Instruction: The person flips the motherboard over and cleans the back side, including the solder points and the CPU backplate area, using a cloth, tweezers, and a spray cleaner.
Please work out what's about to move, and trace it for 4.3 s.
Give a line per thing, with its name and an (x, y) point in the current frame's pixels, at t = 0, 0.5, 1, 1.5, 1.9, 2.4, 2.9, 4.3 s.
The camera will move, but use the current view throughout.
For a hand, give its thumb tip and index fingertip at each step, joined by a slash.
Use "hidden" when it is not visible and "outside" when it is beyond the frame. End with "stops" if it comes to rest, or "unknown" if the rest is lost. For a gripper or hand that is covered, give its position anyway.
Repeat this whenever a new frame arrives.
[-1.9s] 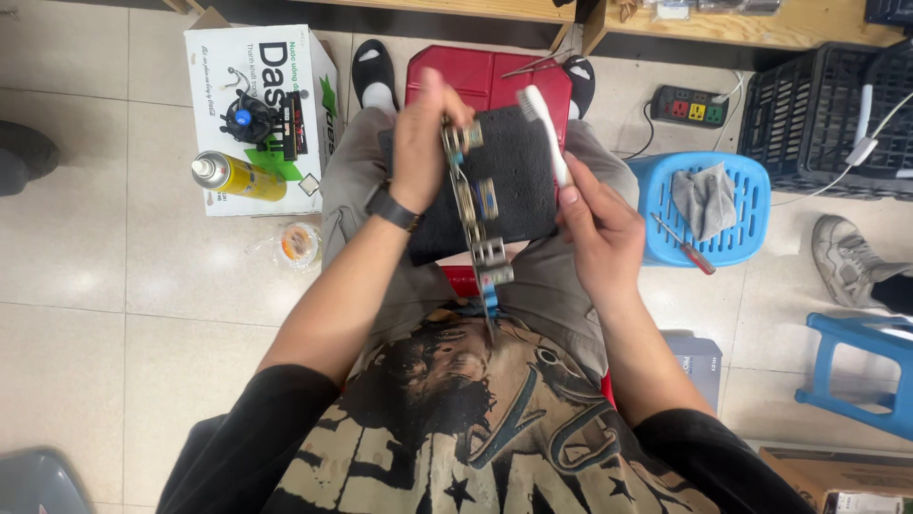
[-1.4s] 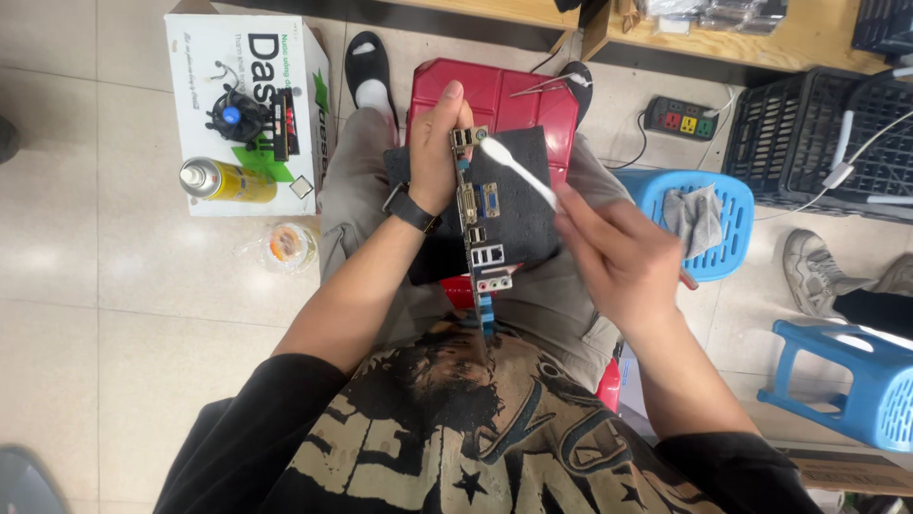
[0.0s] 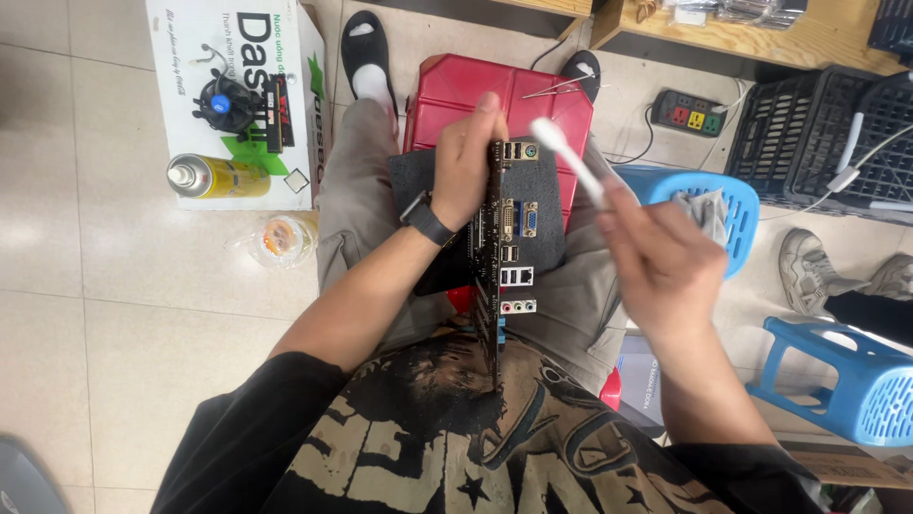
white toothbrush: (582, 171) (561, 195) (566, 184) (545, 193) (613, 177) (585, 182) (560, 179) (578, 173)
left hand: (487, 99)/(507, 156) (495, 114)/(518, 174) (501, 117)/(516, 164) (501, 118)/(504, 169) (489, 117)/(504, 182) (509, 117)/(508, 185) (528, 118)/(519, 188) (523, 118)/(519, 188)
right hand: (603, 215)/(603, 188) (580, 247)/(580, 219) (578, 234)/(583, 204) (577, 234)/(576, 209) (626, 225)/(633, 199) (614, 219)/(608, 190) (591, 211)/(581, 183) (599, 211)/(596, 183)

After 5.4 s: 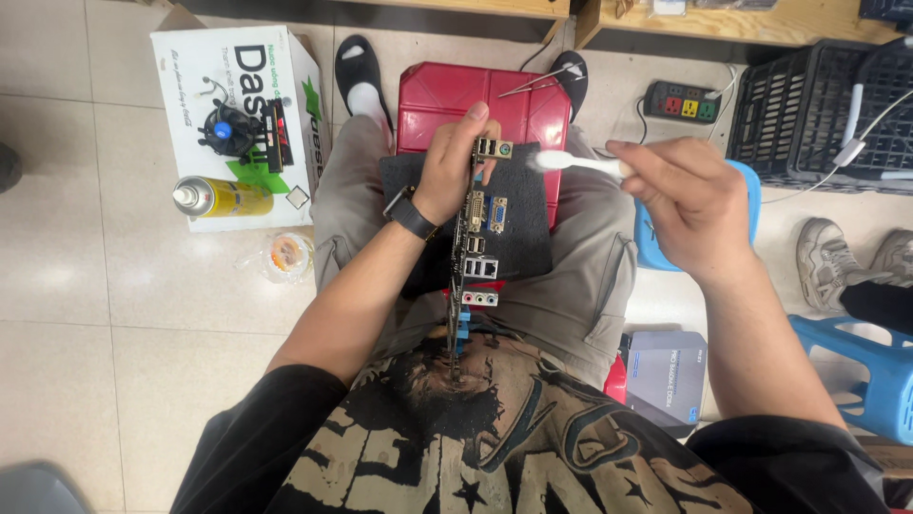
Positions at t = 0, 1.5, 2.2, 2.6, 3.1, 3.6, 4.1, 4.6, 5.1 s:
black and blue motherboard: (469, 248) (477, 253) (473, 250) (478, 247) (492, 243) (489, 257) (490, 263) (494, 269) (474, 273)
white toothbrush: (593, 164) (584, 130) (557, 155) (590, 136) (602, 109) (584, 116) (569, 173) (653, 95) (729, 73)
left hand: (483, 108)/(489, 178) (491, 108)/(501, 168) (479, 104)/(489, 171) (491, 99)/(498, 163) (491, 67)/(492, 150) (486, 87)/(493, 162) (493, 98)/(501, 175) (500, 107)/(499, 185) (471, 97)/(483, 169)
right hand: (627, 179)/(616, 150) (611, 130)/(610, 139) (569, 157)/(577, 150) (562, 163)/(558, 139) (522, 138)/(529, 125) (517, 150)/(525, 135) (576, 171)/(590, 162) (698, 102)/(731, 171) (717, 104)/(692, 132)

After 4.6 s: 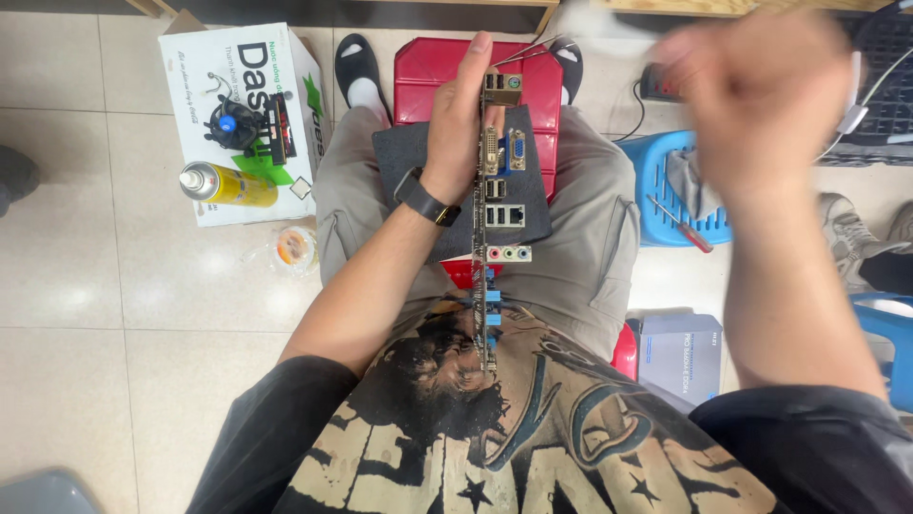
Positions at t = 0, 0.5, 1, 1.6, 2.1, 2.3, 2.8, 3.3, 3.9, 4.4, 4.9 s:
black and blue motherboard: (488, 214) (469, 223) (410, 188) (463, 174) (465, 173) (464, 173) (465, 154) (466, 154) (428, 164) (425, 159) (470, 171)
white toothbrush: (635, 36) outside (562, 177) (542, 158) (521, 176) (525, 173) (535, 144) (538, 131) (577, 121) (586, 140) (588, 102)
left hand: (484, 45)/(488, 130) (456, 41)/(473, 118) (269, 35)/(357, 60) (376, 92)/(396, 92) (391, 102)/(381, 93) (400, 120)/(371, 109) (414, 115)/(396, 101) (417, 125)/(399, 116) (372, 139)/(361, 123) (355, 212)/(337, 197) (423, 237)/(416, 232)
right hand: (679, 38)/(717, 105) (695, 28)/(675, 67) (512, 215)/(502, 209) (516, 196)/(521, 190) (515, 197)/(535, 191) (520, 192)/(548, 170) (521, 172)/(544, 149) (516, 161)/(529, 149) (553, 154)/(550, 150) (525, 175)/(539, 153) (545, 151)/(555, 132)

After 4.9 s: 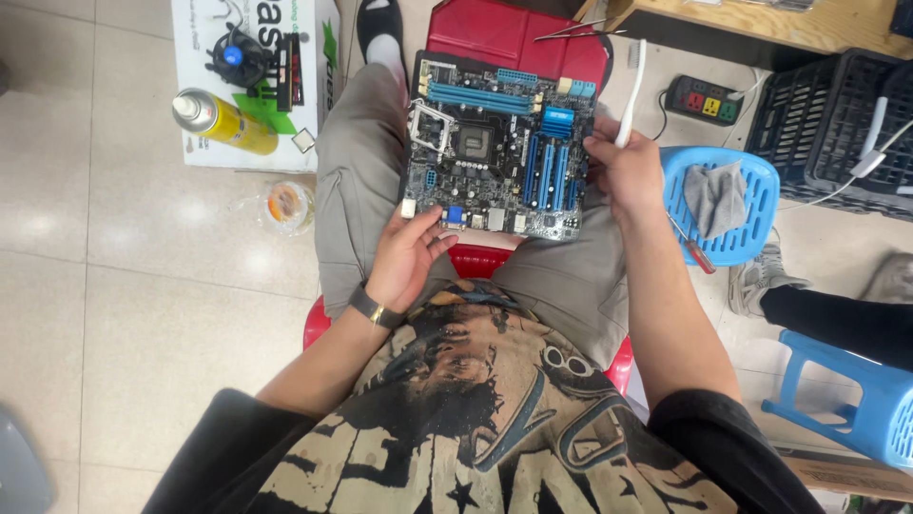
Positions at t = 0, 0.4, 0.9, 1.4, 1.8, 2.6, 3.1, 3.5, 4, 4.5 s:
black and blue motherboard: (496, 148) (493, 141) (496, 131) (488, 146) (489, 144) (502, 125) stops
white toothbrush: (633, 96) (629, 92) (629, 95) (604, 101) (605, 100) (603, 87) (606, 90) (740, 118) (754, 224) hidden
left hand: (438, 209)/(430, 203) (432, 200)/(411, 187) (431, 192)/(402, 174) (429, 201)/(394, 198) (434, 151)/(398, 138) (437, 119)/(419, 108) (446, 127)/(422, 84) (348, 129)/(334, 110) (336, 167)/(316, 159) (301, 126)/(300, 143)
right hand: (578, 140)/(591, 122) (574, 138)/(589, 119) (576, 131)/(590, 114) (572, 135)/(585, 118) (573, 137)/(586, 120) (572, 125)/(590, 111) (569, 129)/(579, 100) (698, 147)/(707, 138) (735, 237)/(750, 237) (723, 238)/(767, 241)

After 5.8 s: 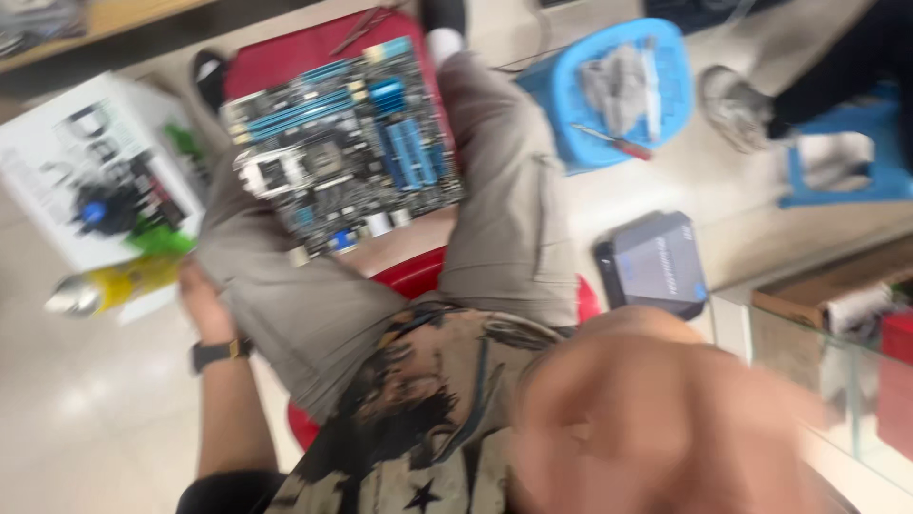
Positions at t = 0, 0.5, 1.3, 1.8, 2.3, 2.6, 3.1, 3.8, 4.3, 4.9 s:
gray cloth: (613, 89) (613, 89) (611, 78) (801, 6) (625, 72) (613, 73) (625, 71) stops
square silver CPU chip: (195, 251) (195, 251) (195, 251) (195, 251) (195, 251) (195, 251) (195, 251) (199, 251) (203, 251) (222, 245)
left hand: (184, 260)/(199, 251) (180, 277)/(201, 271) (192, 269)/(216, 274) (195, 266)/(214, 262) (209, 276)/(221, 274) (200, 275)/(202, 270) (203, 281)/(212, 280) (232, 246)/(209, 244) (221, 249)/(198, 253) (266, 235)/(204, 216)
right hand: outside/(675, 511) outside (603, 104)/(646, 75) outside/(867, 1) (609, 135)/(629, 120) (535, 149)/(537, 130) (465, 155)/(470, 131) (462, 149)/(467, 129) (458, 149)/(462, 133) (450, 158)/(443, 150)

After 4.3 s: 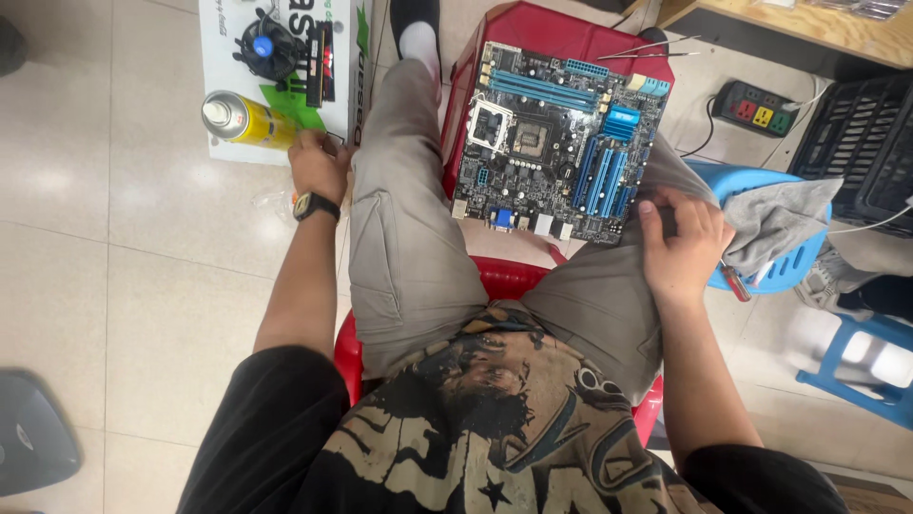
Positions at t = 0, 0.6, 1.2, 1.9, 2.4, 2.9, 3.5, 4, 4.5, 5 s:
square silver CPU chip: (334, 141) (512, 183) (593, 247) (571, 146) (527, 151) (527, 147) (538, 150) (537, 160) (543, 160) (532, 181)
left hand: (345, 149)/(324, 140) (518, 193)/(504, 150) (578, 246)/(619, 217) (498, 142)/(497, 127) (515, 157)/(507, 154) (509, 145)/(502, 150) (500, 142)/(493, 143) (506, 145)/(494, 149) (512, 151)/(499, 155) (523, 176)/(506, 203)
right hand: (643, 205)/(659, 195) (677, 219)/(673, 208) (610, 230)/(602, 218) (589, 135)/(584, 131) (531, 128)/(520, 121) (520, 161)/(534, 125) (532, 167)/(547, 133) (543, 166)/(544, 142) (544, 171)/(548, 142) (541, 188)/(543, 151)

